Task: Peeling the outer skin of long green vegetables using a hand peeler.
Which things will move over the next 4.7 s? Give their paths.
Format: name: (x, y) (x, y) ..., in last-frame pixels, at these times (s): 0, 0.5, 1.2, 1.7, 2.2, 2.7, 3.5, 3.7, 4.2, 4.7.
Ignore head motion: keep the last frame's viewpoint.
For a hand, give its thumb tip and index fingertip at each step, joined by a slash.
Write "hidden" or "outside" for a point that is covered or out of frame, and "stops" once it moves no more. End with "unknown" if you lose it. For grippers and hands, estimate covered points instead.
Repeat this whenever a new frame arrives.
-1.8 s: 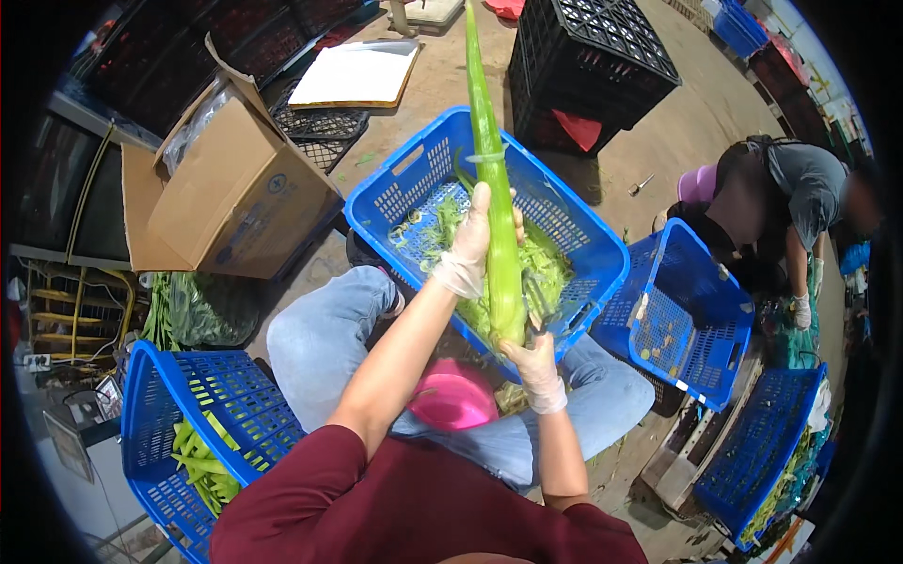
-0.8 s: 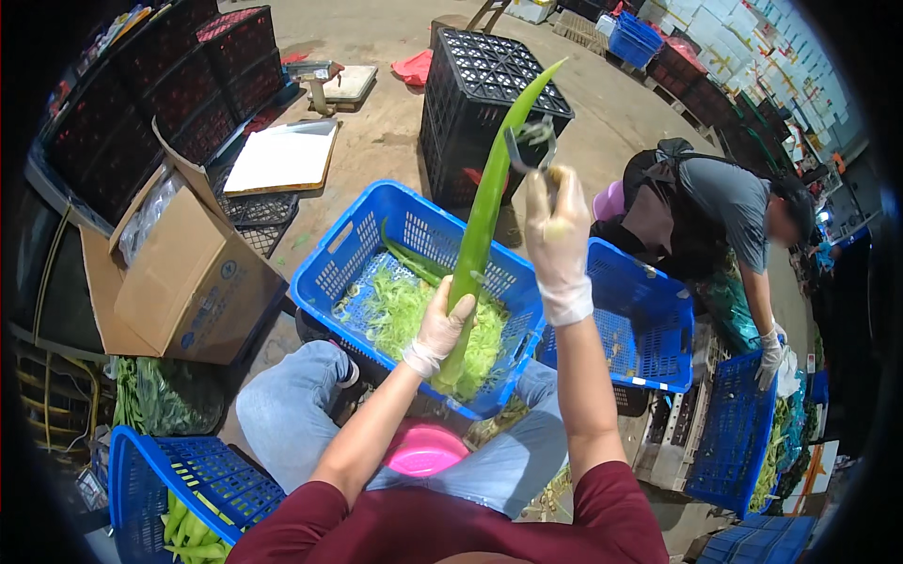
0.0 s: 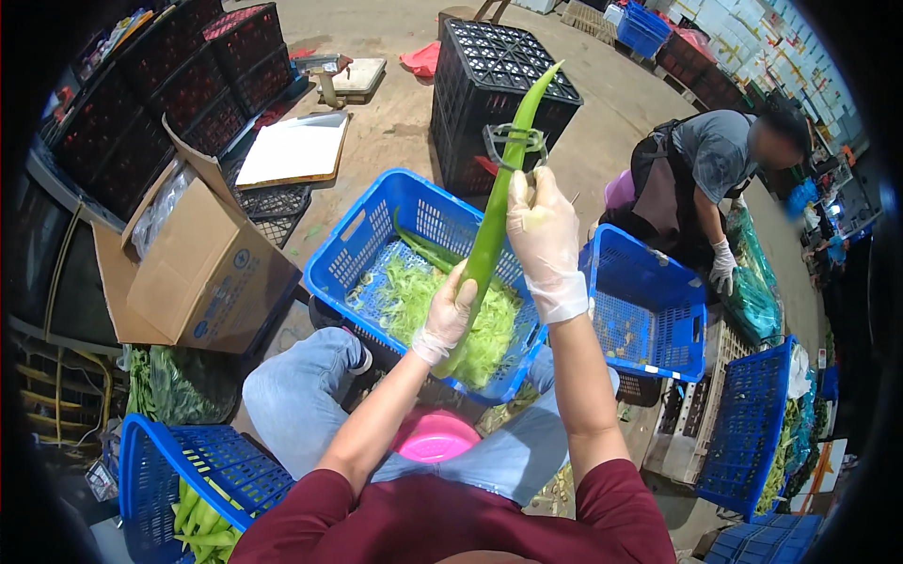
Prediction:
long green celtuce stalk: (491, 233) (472, 225) (481, 230) (454, 238) (488, 245) (476, 245) (493, 248) (476, 249) (478, 257) (502, 258)
metal hand peeler: (516, 149) (474, 266) (505, 169) (497, 225) (516, 129) (494, 269) (528, 159) (497, 247) (538, 126) (574, 92)
left hand: (476, 285)/(472, 260) (458, 273)/(464, 255) (457, 269)/(482, 271) (430, 257)/(467, 273) (462, 275)/(485, 279) (448, 267)/(476, 282) (462, 278)/(487, 300) (450, 272)/(479, 295) (452, 279)/(490, 297) (463, 301)/(497, 297)
right hand: (518, 178)/(529, 185) (475, 287)/(488, 287) (508, 194)/(520, 204) (500, 249)/(511, 251) (517, 146)/(532, 158) (505, 289)/(515, 289) (532, 184)/(545, 192) (506, 263)/(518, 270) (547, 150)/(558, 159) (585, 116)/(597, 123)

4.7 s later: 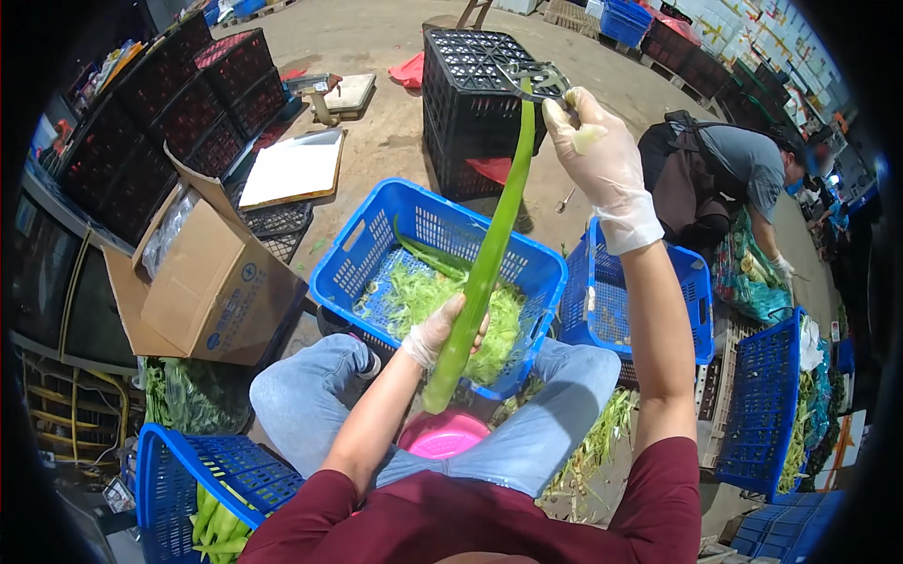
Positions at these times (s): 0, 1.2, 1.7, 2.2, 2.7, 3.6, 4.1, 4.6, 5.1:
long green celtuce stalk: (492, 251) (481, 259) (477, 262) (445, 255) (458, 257) (446, 258) (408, 260) (422, 189) (437, 129)
metal hand peeler: (539, 85) (529, 115) (504, 151) (464, 269) (473, 191) (462, 231) (468, 352) (453, 298) (460, 122)
left hand: (457, 295)/(492, 290) (449, 295)/(481, 301) (451, 294)/(480, 295) (428, 270)/(459, 279) (439, 269)/(472, 278) (430, 262)/(455, 264) (386, 245)/(415, 241) (395, 173)/(434, 182) (410, 156)/(450, 178)
right hand: (550, 105)/(566, 111) (545, 140)/(555, 145) (518, 175)/(532, 180) (479, 277)/(490, 275) (483, 208)/(494, 216) (467, 253)/(481, 256) (473, 370)/(484, 365) (423, 327)/(445, 298) (473, 149)/(482, 148)

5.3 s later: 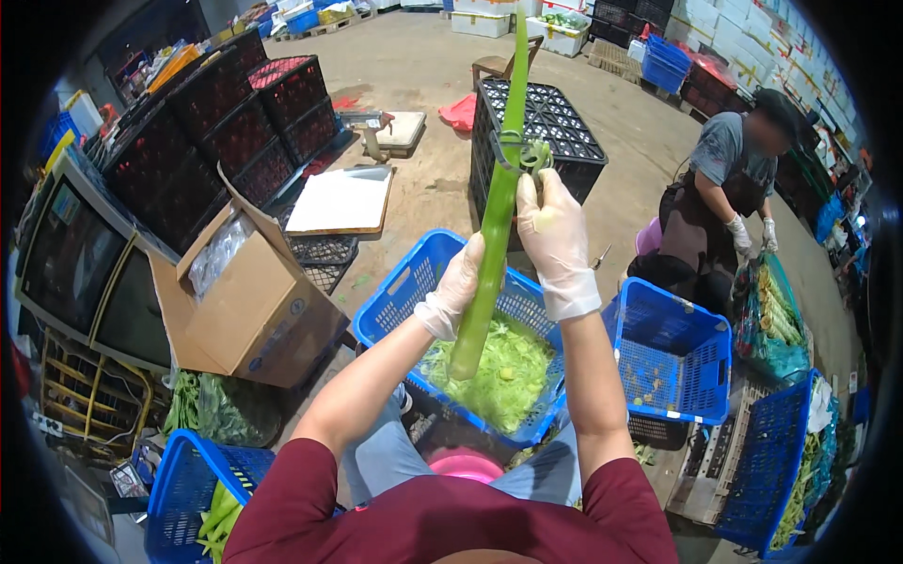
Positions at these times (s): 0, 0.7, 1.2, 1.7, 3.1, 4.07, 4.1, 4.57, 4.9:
long green celtuce stalk: (501, 200) (481, 224) (456, 220) (468, 223) (475, 198) (528, 204) (526, 205) (499, 211) (486, 215)
metal hand peeler: (519, 154) (505, 212) (484, 346) (473, 260) (522, 203) (583, 97) (576, 100) (523, 168) (490, 253)
left hand: (476, 239)/(502, 262) (463, 228)/(491, 251) (443, 222)/(467, 242) (454, 224)/(478, 235) (480, 245)/(481, 244) (502, 286)/(488, 244) (502, 286)/(488, 244) (495, 273)/(477, 233) (491, 272)/(470, 229)
right hand: (524, 185)/(533, 187) (515, 242)/(522, 242) (493, 362)/(500, 357) (483, 288)/(495, 282) (528, 230)/(529, 233) (589, 125)/(594, 131) (585, 129)/(590, 136) (524, 198)/(538, 204) (495, 275)/(508, 271)

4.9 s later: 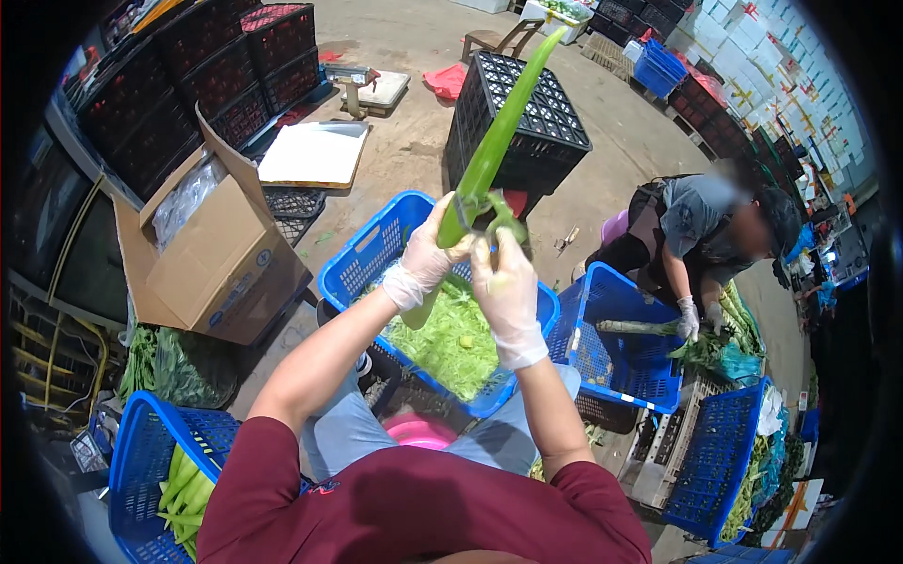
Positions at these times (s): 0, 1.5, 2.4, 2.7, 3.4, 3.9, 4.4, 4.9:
long green celtuce stalk: (477, 180) (498, 191) (499, 189) (475, 179) (471, 190) (430, 197) (448, 207) (416, 207)
metal hand peeler: (480, 217) (564, 100) (587, 80) (507, 158) (506, 119) (437, 297) (460, 186) (451, 254)
left hand: (476, 237)/(458, 192) (463, 240)/(474, 244) (462, 233)/(470, 228) (453, 222)/(457, 208) (451, 214)/(465, 205) (418, 192)/(438, 213) (431, 199)/(453, 222) (400, 181)/(432, 195)
right hand: (483, 240)/(495, 237) (566, 129)/(570, 139) (582, 105)/(588, 121) (505, 187)/(515, 198) (506, 147)/(520, 158) (443, 314)/(453, 314) (462, 217)/(475, 223) (456, 280)/(467, 280)

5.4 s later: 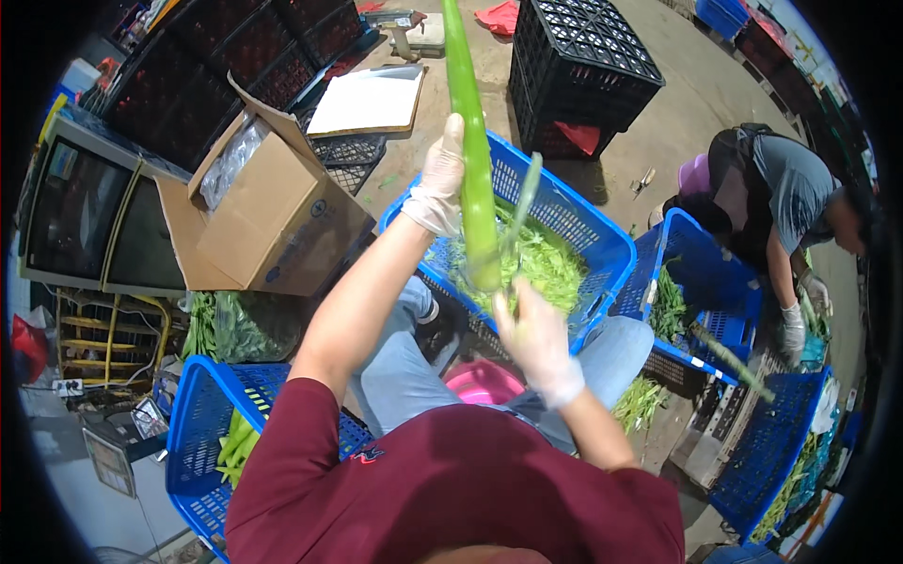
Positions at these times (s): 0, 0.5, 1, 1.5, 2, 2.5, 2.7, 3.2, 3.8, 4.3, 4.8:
long green celtuce stalk: (473, 141) (482, 143) (447, 145) (474, 138) (482, 132) (438, 130) (450, 126) (450, 130) (454, 122) (470, 110) (498, 103)
metal hand peeler: (492, 272) (497, 129) (527, 273) (513, 256) (492, 138) (512, 289) (517, 221) (490, 251) (520, 247) (524, 181) (510, 57)
left hand: (453, 112)/(486, 125) (453, 111)/(500, 126) (409, 95)/(451, 98) (451, 108)/(488, 117) (468, 109)/(498, 119) (408, 89)/(442, 99) (426, 90)/(462, 96) (429, 94)/(458, 100) (423, 88)/(462, 89) (447, 101)/(487, 105) (483, 116)/(511, 133)
right hand: (500, 288)/(514, 282) (508, 164)/(524, 167) (518, 301)/(527, 299) (482, 278)/(505, 263) (502, 172)/(519, 170) (514, 308)/(528, 307) (519, 249)/(534, 246) (496, 271)/(510, 266) (491, 259)/(496, 251) (516, 206)/(533, 195) (515, 96)/(540, 100)

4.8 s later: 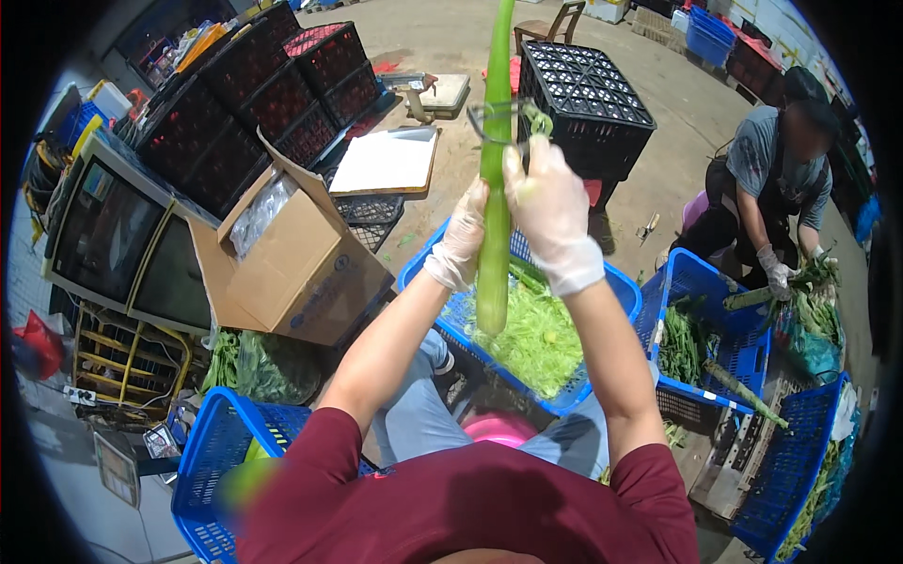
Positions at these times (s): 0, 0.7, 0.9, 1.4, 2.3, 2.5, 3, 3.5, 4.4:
long green celtuce stalk: (495, 166) (503, 180) (498, 180) (481, 186) (438, 179) (449, 182) (445, 193) (439, 194) (424, 191)
metal hand peeler: (502, 124) (523, 135) (510, 169) (494, 281) (529, 322) (497, 280) (518, 302) (520, 316) (512, 315)
left hand: (482, 178)/(509, 192) (480, 183)/(512, 207) (476, 181)/(513, 191) (458, 170)/(490, 190) (397, 146)/(437, 156) (420, 148)/(450, 158) (405, 155)/(439, 172) (404, 157)/(426, 165) (396, 166)/(425, 178)
right hand: (509, 159)/(531, 160) (528, 162)/(541, 175) (517, 198)/(531, 207) (497, 313)/(514, 309) (531, 346)/(541, 336) (512, 305)/(525, 291) (521, 332)/(534, 321) stops

